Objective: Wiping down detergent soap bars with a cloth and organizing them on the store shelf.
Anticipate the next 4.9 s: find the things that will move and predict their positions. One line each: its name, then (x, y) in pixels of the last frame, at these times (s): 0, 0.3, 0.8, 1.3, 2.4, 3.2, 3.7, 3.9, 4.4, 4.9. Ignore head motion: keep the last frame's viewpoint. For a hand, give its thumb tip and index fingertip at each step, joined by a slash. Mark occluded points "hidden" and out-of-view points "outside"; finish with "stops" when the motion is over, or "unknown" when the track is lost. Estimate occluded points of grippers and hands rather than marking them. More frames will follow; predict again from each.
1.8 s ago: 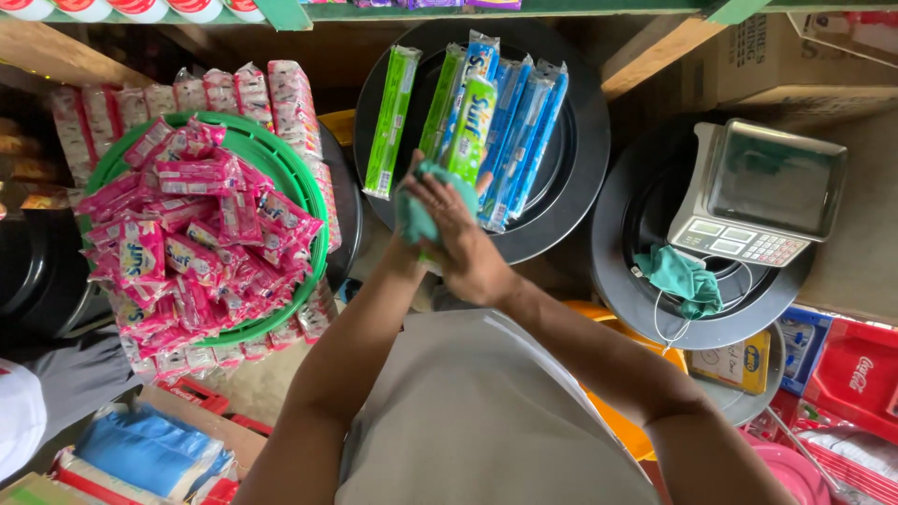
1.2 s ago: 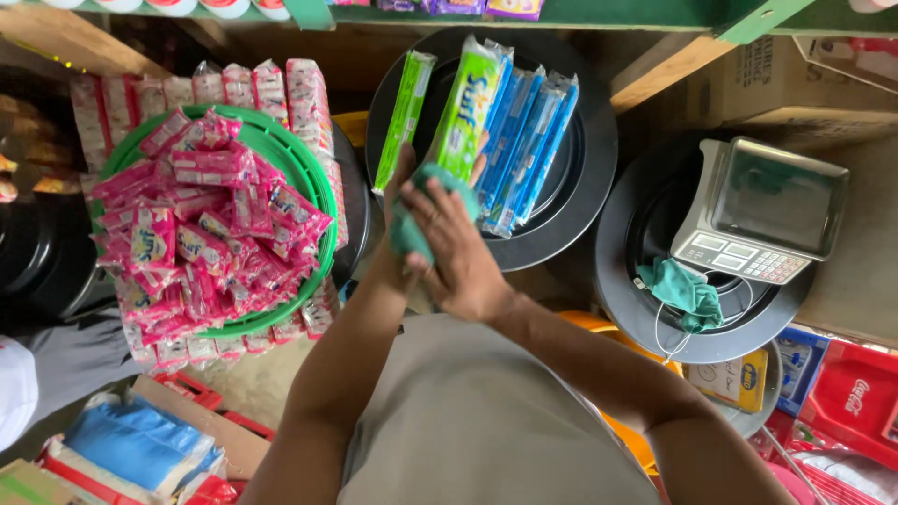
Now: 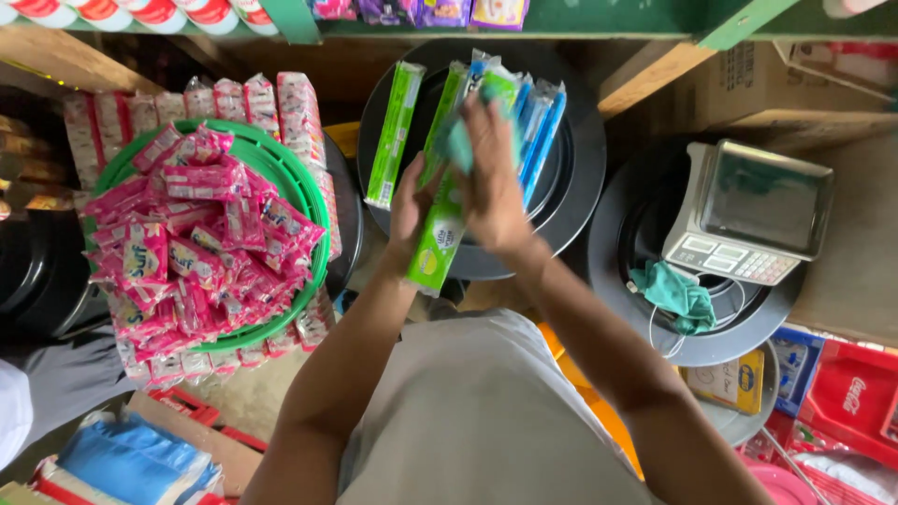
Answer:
teal cleaning cloth: (474, 137) (416, 204) (529, 112) (526, 146) (407, 229) (400, 224) (501, 125) (516, 156) (433, 253) (353, 230)
green Surf detergent bar: (455, 188) (444, 169) (468, 210) (436, 190) (444, 171) (442, 173) (441, 217) (426, 206) (387, 192) (320, 131)
left hand: (417, 157)/(460, 143) (395, 153)/(445, 139) (458, 194)/(470, 164) (420, 170)/(459, 144) (411, 171)/(452, 154) (409, 163)/(442, 147) (432, 208)/(470, 155) (418, 200)/(446, 141) (363, 172)/(356, 127) (306, 211)/(303, 146)
right hand: (460, 171)/(465, 110) (425, 246)/(403, 192) (548, 97)/(525, 92) (561, 128)/(523, 116) (397, 281)/(370, 239) (401, 266)/(366, 228) (495, 120)/(495, 114) (543, 118)/(515, 128) (413, 218)/(409, 213) (321, 231)/(325, 209)

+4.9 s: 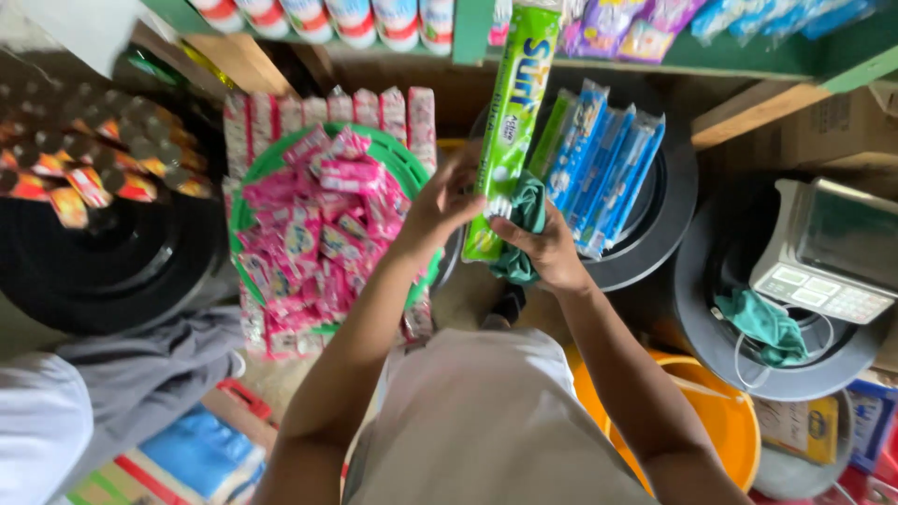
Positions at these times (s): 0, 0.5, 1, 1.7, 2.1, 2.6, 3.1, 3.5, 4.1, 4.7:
teal cleaning cloth: (523, 224) (454, 92) outside outside outside (487, 181) (559, 242) (597, 234) (653, 143) (666, 155)
green Surf detergent bar: (509, 133) outside outside outside outside hidden hidden hidden hidden hidden
green Surf detergent bar: (592, 131) (592, 131) (592, 131) (592, 131) (592, 131) (592, 131) (592, 131) (576, 68) (768, 99) (807, 143)
left hand: (485, 204)/(481, 147) (411, 157)/(365, 41) outside outside outside (420, 55)/(426, 23) (493, 189)/(479, 157) (496, 186)/(485, 138) (548, 222)/(562, 202) (572, 157)/(614, 148)
right hand: (496, 222)/(494, 204) (407, 95)/(410, 55) outside outside outside (498, 154)/(483, 152) (571, 225)/(556, 222) (602, 218)/(585, 219) (657, 121)/(622, 125) (654, 142)/(642, 135)

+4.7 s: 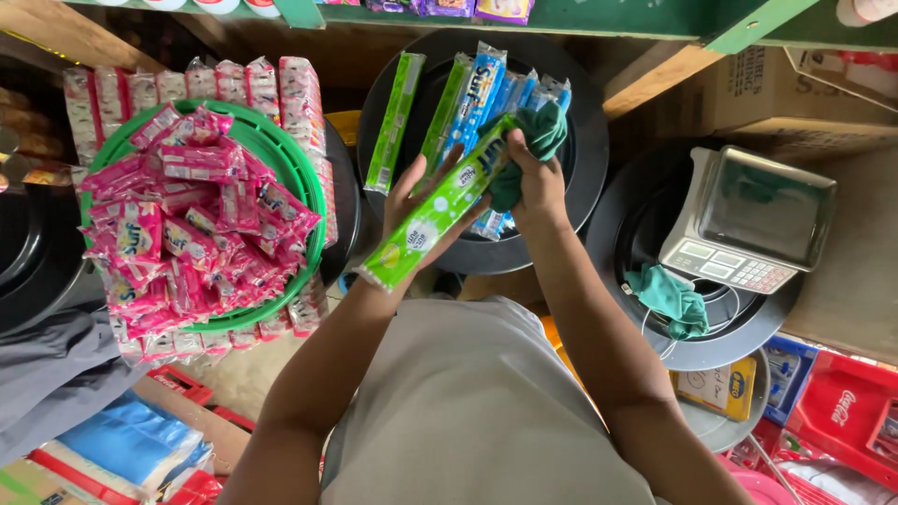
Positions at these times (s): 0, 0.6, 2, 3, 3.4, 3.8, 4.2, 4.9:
teal cleaning cloth: (530, 147) (418, 227) (432, 200) (522, 132) (534, 137) (418, 202) (457, 147) (436, 118)
green Surf detergent bar: (442, 203) (451, 176) (450, 180) (459, 208) (408, 181) (444, 187) (432, 199) (404, 192)
left hand: (415, 157)/(464, 144) (406, 144)/(459, 134) (411, 153)/(438, 172) (439, 197)/(475, 193) (387, 187)/(406, 132) (387, 182)/(422, 161) (402, 166)/(441, 152) (381, 152)/(419, 131)
right hand: (514, 134)/(506, 125) (418, 279)/(381, 219) (433, 237)/(415, 199) (555, 108)/(517, 99) (605, 106)/(551, 67) (403, 252)/(377, 192) (444, 192)/(425, 138) (425, 131)/(413, 84)

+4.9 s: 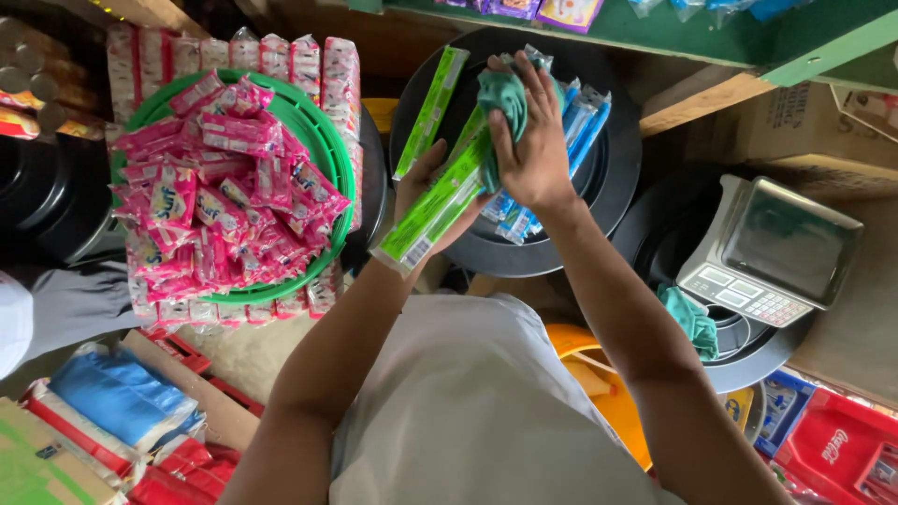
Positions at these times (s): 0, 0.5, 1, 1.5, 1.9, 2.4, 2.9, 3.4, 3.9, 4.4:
teal cleaning cloth: (501, 115) (419, 141) (332, 191) (451, 113) (490, 140) (409, 219) (313, 160) outside outside outside
green Surf detergent bar: (453, 185) (421, 153) (398, 140) (374, 188) (369, 174) (361, 141) (247, 20) outside outside outside
left hand: (439, 143)/(479, 127) (383, 128)/(414, 120) (356, 113)/(404, 106) (350, 195)/(417, 138) (341, 162)/(392, 127) (353, 152)/(321, 79) (251, 160)/(229, 62) (49, 2)/outside outside outside
right hand: (487, 127)/(485, 80) (412, 181)/(403, 122) (317, 245)/(287, 175) (445, 101)/(454, 89) (496, 106)/(486, 109) (383, 222)/(387, 216) (273, 172)/(274, 147) outside outside outside

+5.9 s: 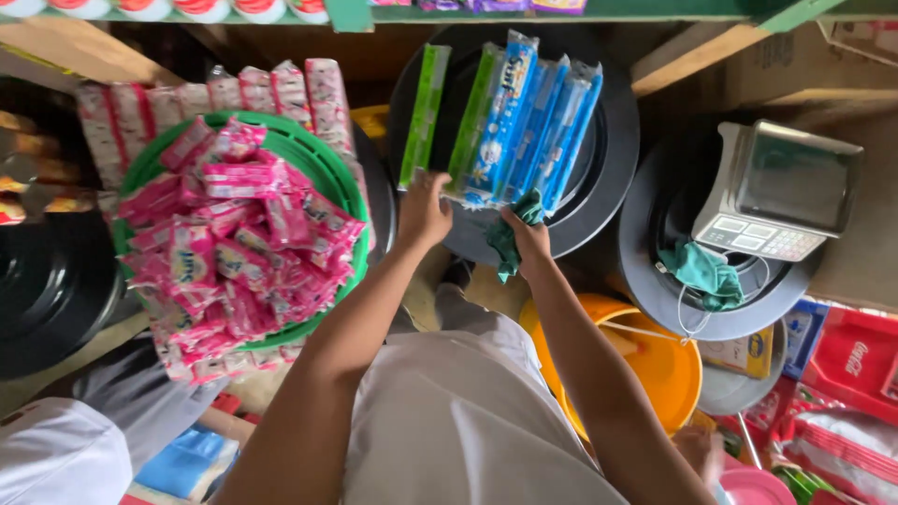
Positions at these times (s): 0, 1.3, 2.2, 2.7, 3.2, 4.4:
teal cleaning cloth: (514, 233) (525, 190) (402, 257) (406, 301) (437, 260) (534, 130)
green Surf detergent bar: (422, 116) (448, 240) (427, 206) (452, 180) (460, 168) (465, 238)
left hand: (446, 203)/(445, 177) (382, 245)/(440, 250) (386, 196)/(422, 190) (422, 163)/(466, 151) (426, 161)/(468, 136) (481, 224)/(504, 173)
right hand: (505, 210)/(507, 213) (517, 164)/(495, 164) (405, 296)/(375, 223) (399, 349)/(360, 308) (431, 307)/(406, 257) (522, 132)/(521, 132)

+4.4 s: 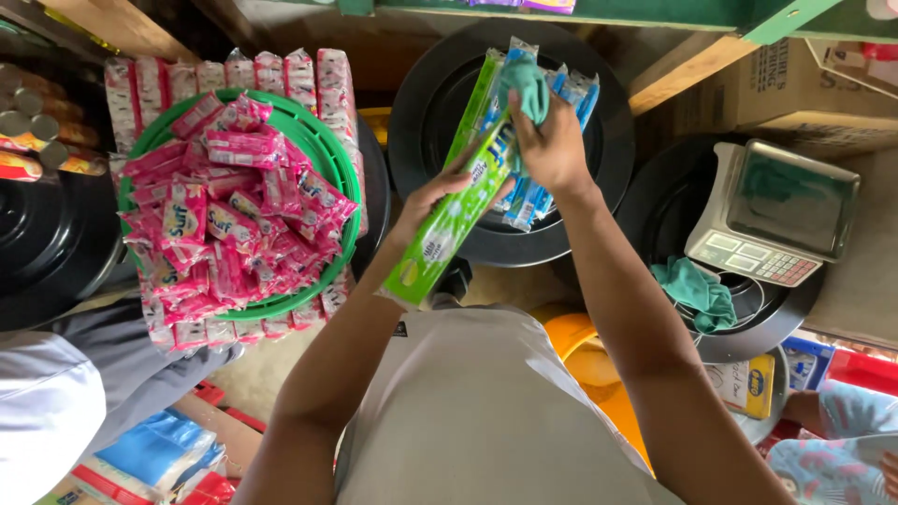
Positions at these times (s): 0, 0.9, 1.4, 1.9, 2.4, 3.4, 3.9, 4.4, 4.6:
teal cleaning cloth: (523, 101) (529, 118) (440, 218) (405, 235) (505, 119) (421, 245) (312, 184) (107, 37) outside
green Surf detergent bar: (456, 210) (459, 208) (468, 164) (452, 145) (436, 200) (360, 153) (212, 31) outside outside
left hand: (464, 177)/(491, 135) (437, 155)/(493, 142) (428, 136)/(500, 137) (410, 119)/(477, 99) (405, 146)/(473, 131) (368, 149)/(311, 77) (248, 170)/(206, 96) (3, 13)/outside outside
right hand: (512, 100)/(512, 103) (516, 138)/(532, 87) (438, 258)/(401, 202) (393, 294)/(364, 217) (506, 135)/(494, 87) (391, 252)/(389, 237) (273, 199)/(276, 171) (31, 55)/(37, 4) outside

